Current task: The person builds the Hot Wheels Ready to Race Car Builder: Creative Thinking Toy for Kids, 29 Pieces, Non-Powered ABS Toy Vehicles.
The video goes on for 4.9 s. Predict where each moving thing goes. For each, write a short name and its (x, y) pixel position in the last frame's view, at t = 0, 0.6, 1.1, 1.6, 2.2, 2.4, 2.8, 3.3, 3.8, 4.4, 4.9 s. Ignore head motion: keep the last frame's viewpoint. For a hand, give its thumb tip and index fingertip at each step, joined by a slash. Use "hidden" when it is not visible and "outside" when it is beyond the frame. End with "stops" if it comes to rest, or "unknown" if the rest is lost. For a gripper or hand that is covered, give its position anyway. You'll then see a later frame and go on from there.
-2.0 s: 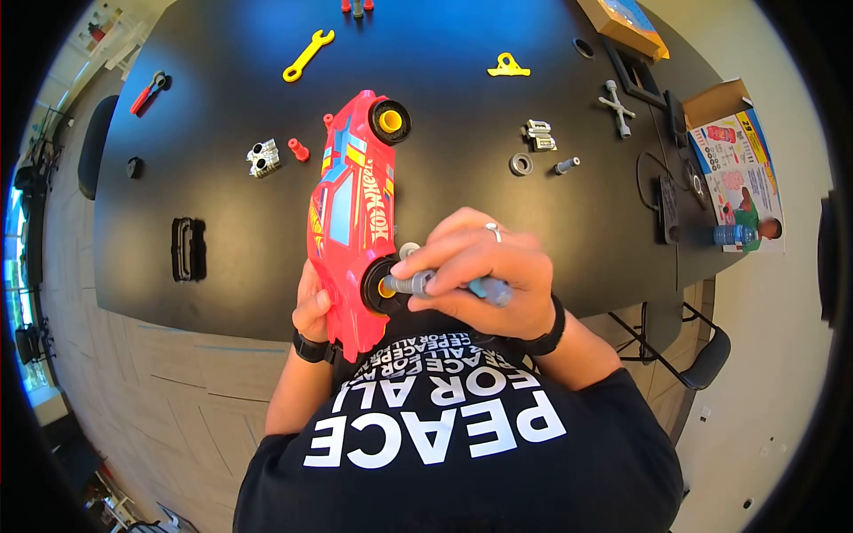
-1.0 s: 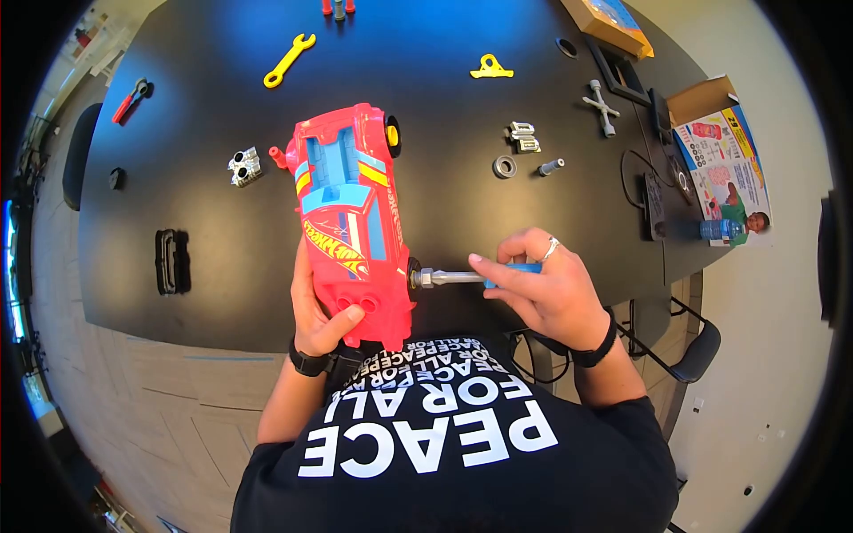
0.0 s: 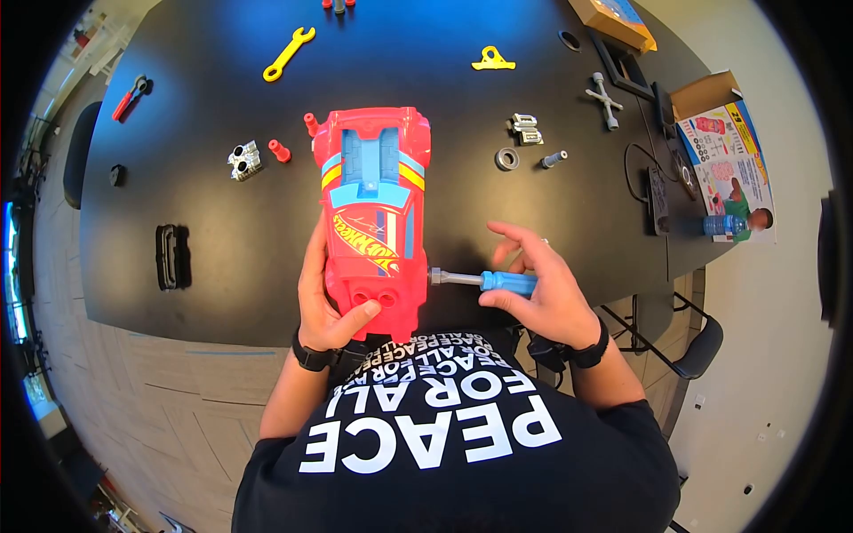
red toy car: (375, 220) (377, 222) (379, 224) (386, 238) (358, 234) (352, 236) (347, 237) (342, 238) stops
blue-handled toy screwdriver: (488, 281) (487, 281) (480, 297) (481, 307) (509, 160) (507, 150) (531, 133) (526, 123) (547, 127) (480, 121) (457, 163)
gray toy bolt: (436, 276) (437, 278) (436, 284) (439, 301) (409, 315) (394, 323) (386, 327) (375, 331) stops
gray wheel hub ring: (507, 159) (507, 159) (507, 159) (507, 159) (493, 152) (487, 149) (473, 143) (447, 139) (461, 125) (406, 153) (402, 150)
right hand: (488, 284)/(492, 232) (488, 282)/(495, 218) (476, 304)/(464, 271) (473, 301)/(475, 295) (502, 176)/(500, 146) (504, 160)/(506, 144) (486, 127)/(486, 109) (454, 131)/(457, 100) (474, 130)/(486, 103) (426, 148)/(431, 124) (405, 179)/(414, 125)

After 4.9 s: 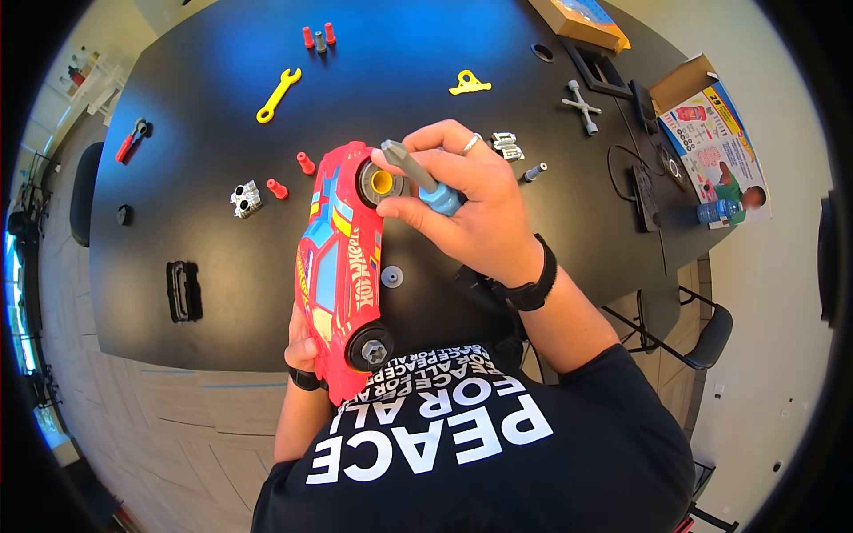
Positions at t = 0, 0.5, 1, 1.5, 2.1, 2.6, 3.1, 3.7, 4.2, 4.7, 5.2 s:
red toy car: (340, 269) (332, 266) (350, 264) (363, 258) (385, 259) (396, 260) (399, 261) (399, 265) (399, 269) (379, 275) (358, 264)
blue-handled toy screwdriver: (429, 188) (528, 207) (534, 177) (498, 181) (504, 199) (506, 213) (507, 222) (510, 222) (510, 231) (493, 224) (494, 202)
gray toy bolt: (373, 352) (363, 353) (383, 351) (415, 319) (431, 316) (435, 317) (435, 319) (435, 323) (435, 327) (406, 354) (402, 337)
gray wheel hub ring: (381, 181) (370, 181) (399, 186) (415, 179) (445, 191) (457, 200) hidden hidden hidden (438, 208) (415, 187)
gray toy bolt: (532, 173) (532, 173) (474, 176) (425, 178) (451, 193) (462, 201) (465, 208) (469, 210) (473, 215) (447, 209) (421, 188)
left hand: (313, 340)/(311, 249) (302, 332)/(325, 273) (316, 339)/(331, 251) (350, 330)/(332, 244) (375, 330)/(348, 243) (385, 330)/(354, 241) (386, 332)/(357, 242) unknown
right hand: (385, 207)/(388, 158) (517, 208)/(526, 175) (494, 177)/(473, 153) (474, 190)/(473, 154) (508, 215)/(500, 169) (512, 212)/(513, 180) (512, 218)/(508, 188) (510, 215)/(510, 179) (502, 245)/(499, 216) (436, 228)/(439, 187) (472, 225)/(470, 165)

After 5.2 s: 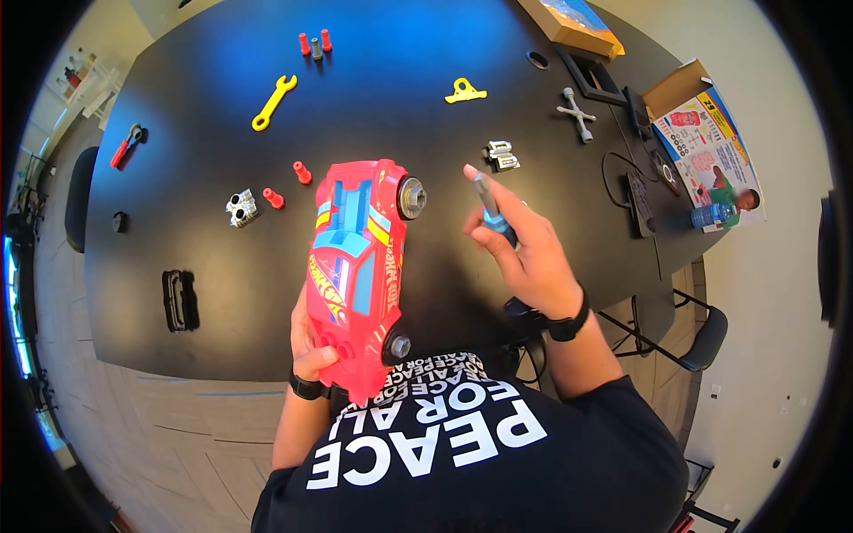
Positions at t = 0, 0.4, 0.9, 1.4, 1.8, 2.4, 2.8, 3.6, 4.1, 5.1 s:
red toy car: (356, 274) (374, 278) (402, 289) (404, 333) (418, 337) (408, 303) (466, 330) (226, 349) (238, 308) (281, 308)
blue-handled toy screwdriver: (492, 213) (496, 226) (513, 261) (560, 250) (534, 274) (589, 239) (576, 271) (363, 304) (436, 224) (419, 280)
gray toy bolt: (400, 346) (422, 342) hidden hidden hidden hidden hidden hidden hidden hidden
gray wheel hub ring: (412, 197) (438, 213) (447, 241) (457, 276) (481, 290) (437, 225) (521, 270) hidden hidden hidden
gray toy bolt: (418, 199) (443, 213) (482, 247) (455, 273) (486, 291) (436, 221) (520, 266) hidden hidden hidden
gray plastic bracket: (339, 268) (339, 268) (339, 268) (339, 268) (339, 268) (339, 268) (339, 268) (335, 271) (380, 202) (234, 230)
left hand: (333, 346)/(335, 260) (361, 355)/(337, 262) (377, 365)/(350, 269) (345, 389)/(374, 327) (362, 377)/(412, 333) (373, 373)/(373, 298) (420, 369)/(418, 299) (274, 423)/(241, 278) (218, 344)/(215, 268) (244, 325)/(278, 262)
right hand: (470, 236)/(468, 176) (494, 237)/(479, 191) (516, 244)/(490, 275) (560, 257)/(545, 225) (542, 293)/(524, 273) (566, 269)/(564, 251) (560, 264)/(518, 248) (361, 279)/(340, 271) (398, 209)/(394, 204) (401, 267)/(396, 261)

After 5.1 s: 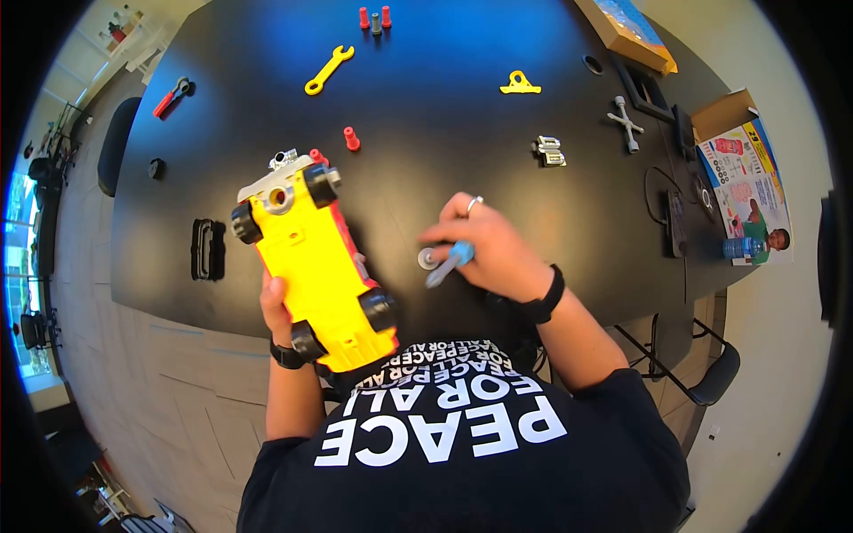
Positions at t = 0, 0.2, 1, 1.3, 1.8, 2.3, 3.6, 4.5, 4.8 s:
red toy car: (313, 266) (315, 274) (374, 276) (392, 282) (369, 270) (378, 273) hidden (388, 277) (393, 281)
blue-handled toy screwdriver: (456, 259) (448, 274) (494, 223) (464, 193) (446, 195) (440, 192) (448, 205) (448, 211) (483, 228)
gray plastic bracket: (276, 185) (280, 196) (364, 192) (381, 195) (357, 181) (372, 187) hidden (385, 188) (405, 203)
short gray flanged screw: (428, 259) (428, 257) (430, 221) (408, 214) (369, 193) (376, 200) (385, 200) (389, 204) (412, 224)
left hand: (273, 277)/(316, 221) (275, 281)/(308, 229) (342, 273)/(358, 222) (369, 293)/(387, 221) (348, 277)/(358, 213) (372, 282)/(373, 218) unknown
right hand: (439, 243)/(436, 237) (439, 265)/(413, 253) (435, 218)/(421, 205) (414, 209)/(406, 205) (465, 205)/(459, 181) (464, 200)/(460, 179) (460, 209)/(467, 165) (452, 222)/(457, 194) (484, 251)/(489, 209)

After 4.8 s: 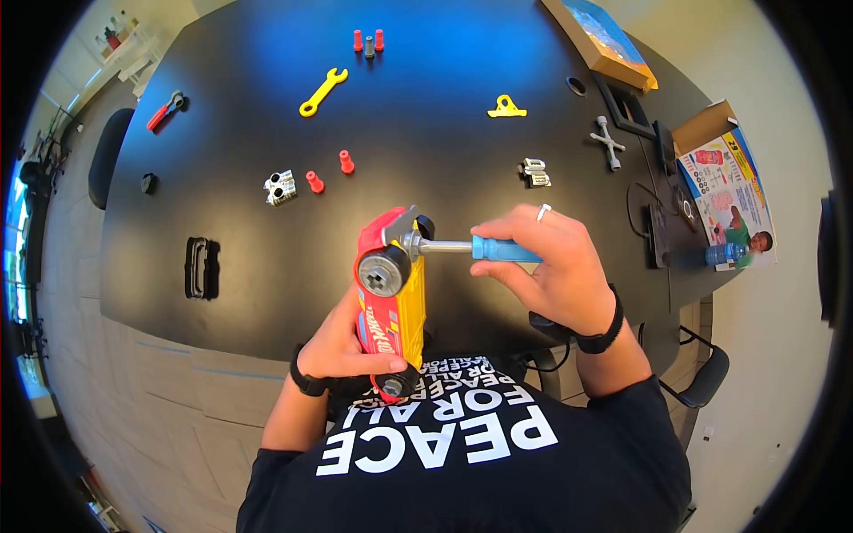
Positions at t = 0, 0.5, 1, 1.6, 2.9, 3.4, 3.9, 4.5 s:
red toy car: (392, 300) (391, 256) (418, 261) (417, 261) (426, 258) stops
blue-handled toy screwdriver: (478, 248) (577, 219) (544, 171) (489, 259) (535, 253) (539, 256) (537, 258) (550, 249)
chrome ribbed engine piece: (534, 173) (534, 173) (533, 169) (465, 258) (481, 255) stops
chrome two-hole engine piece: (279, 187) (279, 187) (279, 187) (279, 187) (361, 252) (375, 258) (385, 258) (386, 257)
left hand: (403, 363)/(398, 264) (378, 289)/(420, 230) (406, 284)/(451, 233) (410, 291)/(411, 237) (360, 267)/(362, 221) (382, 279)/(385, 226) (389, 277)/(394, 225) (310, 194)/(318, 165)
right hand: (479, 269)/(484, 230) (566, 216)/(577, 221) (537, 172)/(536, 163) (474, 262)/(476, 246) (503, 252)/(507, 228) (507, 254)/(513, 232) (505, 254)/(511, 232) (533, 242)/(530, 227)

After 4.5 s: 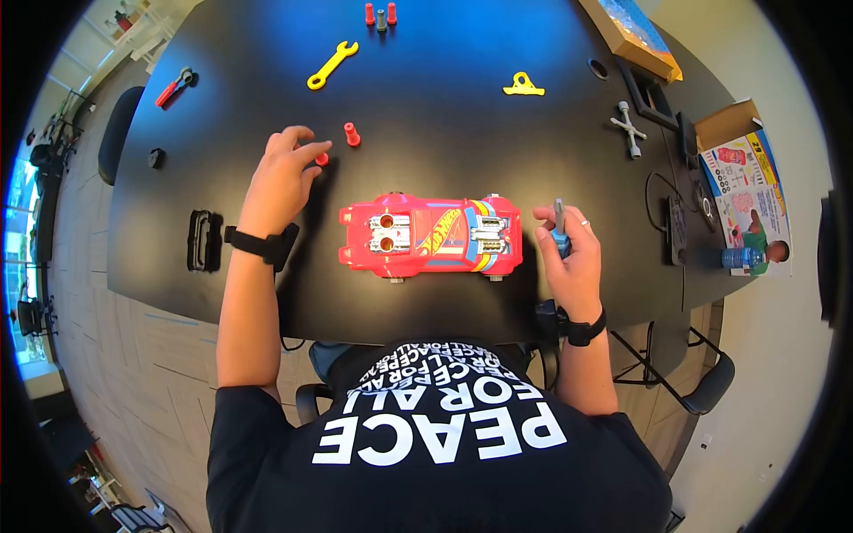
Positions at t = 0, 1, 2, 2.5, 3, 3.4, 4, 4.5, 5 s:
red toy car: (431, 236) (430, 239) (415, 246) (419, 257) (414, 260) (415, 259) (432, 238) stops
blue-handled toy screwdriver: (561, 235) (478, 189) (371, 195) (375, 202) (367, 204) (379, 197) (499, 213) (547, 278) (525, 262)
red toy bolt: (321, 159) (386, 221) hidden hidden hidden hidden (387, 225) stops
red toy bolt: (352, 135) (352, 135) (352, 135) (352, 135) (352, 135) (352, 135) (352, 135) (353, 143) (298, 177)
left hand: (313, 166)/(321, 137) (385, 225)/(390, 198) (383, 220)/(391, 194) (374, 221)/(392, 181) (382, 217)/(388, 186) (385, 219)/(396, 204) (355, 215)/(358, 155) (352, 141)/(359, 124) (287, 171)/(285, 170)
right hand: (544, 226)/(541, 209) (485, 201)/(513, 151) (370, 210)/(366, 167) (366, 225)/(367, 173) (361, 223)/(362, 178) (364, 213)/(357, 176) (501, 218)/(522, 151) (554, 274)/(576, 234) (528, 259)/(544, 216)

